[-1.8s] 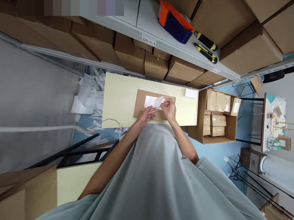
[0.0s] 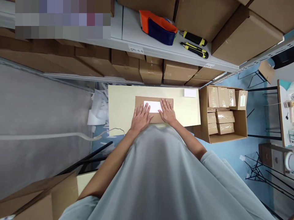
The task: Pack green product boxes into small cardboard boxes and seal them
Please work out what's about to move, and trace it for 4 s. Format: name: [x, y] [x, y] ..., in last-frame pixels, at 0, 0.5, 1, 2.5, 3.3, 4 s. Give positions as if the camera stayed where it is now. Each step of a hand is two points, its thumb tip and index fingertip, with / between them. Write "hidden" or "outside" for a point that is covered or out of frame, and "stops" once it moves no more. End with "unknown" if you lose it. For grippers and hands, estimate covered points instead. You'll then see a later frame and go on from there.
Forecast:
orange and blue tape dispenser: [158, 28] [158, 28] [158, 28] [155, 28] [164, 101] [169, 116]
left hand: [152, 116]/[150, 105] [152, 111]/[144, 101] [142, 107]/[136, 99] [152, 62]/[147, 45] [159, 110]/[160, 107] [164, 121]/[162, 115]
right hand: [159, 110]/[160, 101] [158, 111]/[161, 101] [157, 108]/[161, 98] [160, 40]/[161, 29] [162, 106]/[163, 104] [165, 120]/[165, 116]

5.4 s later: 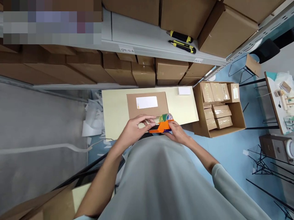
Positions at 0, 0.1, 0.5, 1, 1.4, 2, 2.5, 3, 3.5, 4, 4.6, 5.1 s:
small brown cardboard box: [147, 106] [147, 106] [147, 106] [147, 106] [147, 106] [147, 106] [142, 101] [142, 101] [145, 98] [153, 95] [154, 98] [155, 105]
white label sticker: [147, 102] [147, 102] [147, 102] [147, 102] [147, 102] [147, 102] [143, 98] [142, 97] [147, 95] [155, 92] [158, 96] [159, 104]
orange and blue tape dispenser: [164, 125] [166, 124] [173, 127] [179, 125] [182, 117] [179, 111] [176, 113] [174, 115] [172, 117] [167, 120] [175, 121] [175, 112]
left hand: [155, 123]/[155, 120] [158, 123]/[157, 123] [166, 125]/[165, 127] [166, 124]/[165, 126] [152, 122]/[150, 123] [152, 119]/[151, 118] [147, 117]/[145, 116] [146, 112]/[141, 110] [153, 106]/[146, 105] [171, 100]/[168, 94] [172, 108]/[171, 109] [167, 122]/[170, 113]
right hand: [161, 134]/[164, 129] [164, 133]/[166, 130] [173, 133]/[176, 131] [182, 130]/[183, 126] [184, 122]/[185, 119] [180, 115]/[181, 112] [177, 117]/[178, 114] [174, 119]/[175, 116] [176, 120]/[174, 119] [172, 123]/[169, 122] [180, 123]/[176, 120] [180, 114]/[176, 112]

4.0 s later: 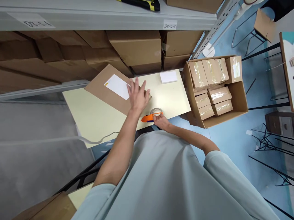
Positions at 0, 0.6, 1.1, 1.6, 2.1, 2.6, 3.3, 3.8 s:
small brown cardboard box: [117, 90] [121, 94] [127, 103] [118, 107] [117, 113] [120, 114] [121, 115] [108, 119]
white label sticker: [118, 87] [124, 91] [131, 101] [115, 106] [120, 114] [124, 115] [125, 116] [110, 121]
orange and blue tape dispenser: [152, 117] [162, 116] [160, 106] [147, 114] [147, 124] [168, 97] [165, 93] [138, 70]
left hand: [148, 92]/[144, 85] [152, 103]/[152, 103] [149, 121]/[150, 109] [136, 99]/[135, 91] [145, 105]/[146, 103] [149, 111]/[151, 108] [151, 114]/[154, 113] [140, 93]/[139, 80]
right hand: [158, 119]/[155, 118] [168, 118]/[163, 115] [165, 107]/[162, 106] [153, 116]/[148, 114] [154, 123]/[150, 122] [173, 100]/[171, 99] [161, 99]/[166, 97] [143, 79]/[145, 69]

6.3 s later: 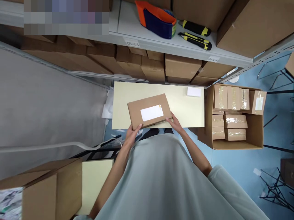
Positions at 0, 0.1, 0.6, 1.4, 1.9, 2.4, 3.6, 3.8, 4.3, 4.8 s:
small brown cardboard box: [150, 111] [148, 110] [147, 110] [136, 109] [139, 108] [145, 107] stops
white label sticker: [152, 112] [149, 105] hidden hidden hidden hidden hidden hidden hidden hidden
left hand: [140, 122]/[137, 120] [139, 120]/[136, 117] [142, 109]/[135, 107] [139, 117]/[137, 105] [134, 110]/[133, 101] [125, 110]/[132, 109] [133, 111]/[134, 111] [131, 112]/[132, 111] [126, 114]/[126, 114] [125, 114]/[125, 115]
right hand: [166, 116]/[168, 109] [165, 116]/[167, 108] [164, 106]/[171, 103] [160, 112]/[168, 104] [166, 112]/[169, 112] [165, 112]/[169, 109] stops

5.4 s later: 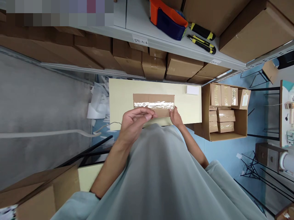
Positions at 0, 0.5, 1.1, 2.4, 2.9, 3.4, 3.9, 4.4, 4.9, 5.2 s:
small brown cardboard box: [154, 106] [154, 106] [154, 106] [155, 105] [156, 105] [153, 107] [160, 104] [160, 105] [167, 107] [195, 123]
white label sticker: hidden hidden hidden hidden hidden hidden [162, 105] [161, 107] [169, 108] [199, 117]
left hand: [153, 115]/[151, 116] [152, 116]/[150, 116] [153, 117]/[150, 114] [91, 97]/[89, 91] [128, 99]/[107, 90] [142, 104]/[140, 100] [144, 109]/[142, 107] [149, 112]/[145, 109] [159, 115]/[153, 110] [182, 125]/[177, 117]
right hand: [170, 109]/[171, 106] [170, 109]/[171, 107] [170, 109]/[171, 107] [170, 109]/[172, 107] [166, 106]/[177, 100] [166, 104]/[167, 102] [174, 112]/[174, 105] [174, 116]/[173, 106] [182, 114]/[178, 108] [211, 132]/[207, 125]

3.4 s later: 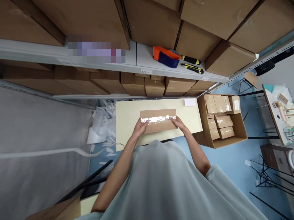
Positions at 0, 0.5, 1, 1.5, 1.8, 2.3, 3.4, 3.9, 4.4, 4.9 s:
small brown cardboard box: [158, 120] [164, 117] [164, 118] [170, 119] [197, 130] [226, 144] [215, 124] [216, 124] [216, 124] hidden
white label sticker: hidden [166, 118] [165, 120] [172, 120] [200, 124] hidden hidden hidden hidden hidden
left hand: [149, 119]/[146, 116] [151, 123]/[148, 122] [155, 126]/[151, 124] [164, 127]/[158, 124] [186, 133]/[180, 127] [218, 142]/[212, 131] [209, 118]/[207, 113] [210, 120]/[208, 119] [198, 120]/[197, 120] [152, 203]/[152, 192]
right hand: [170, 116]/[170, 115] [178, 123]/[176, 117] [178, 126]/[175, 118] [185, 124]/[180, 119] [214, 137]/[209, 130] [240, 151]/[237, 146] [219, 132]/[217, 133] [226, 133]/[222, 135] [215, 120]/[212, 121] [175, 154]/[173, 149]

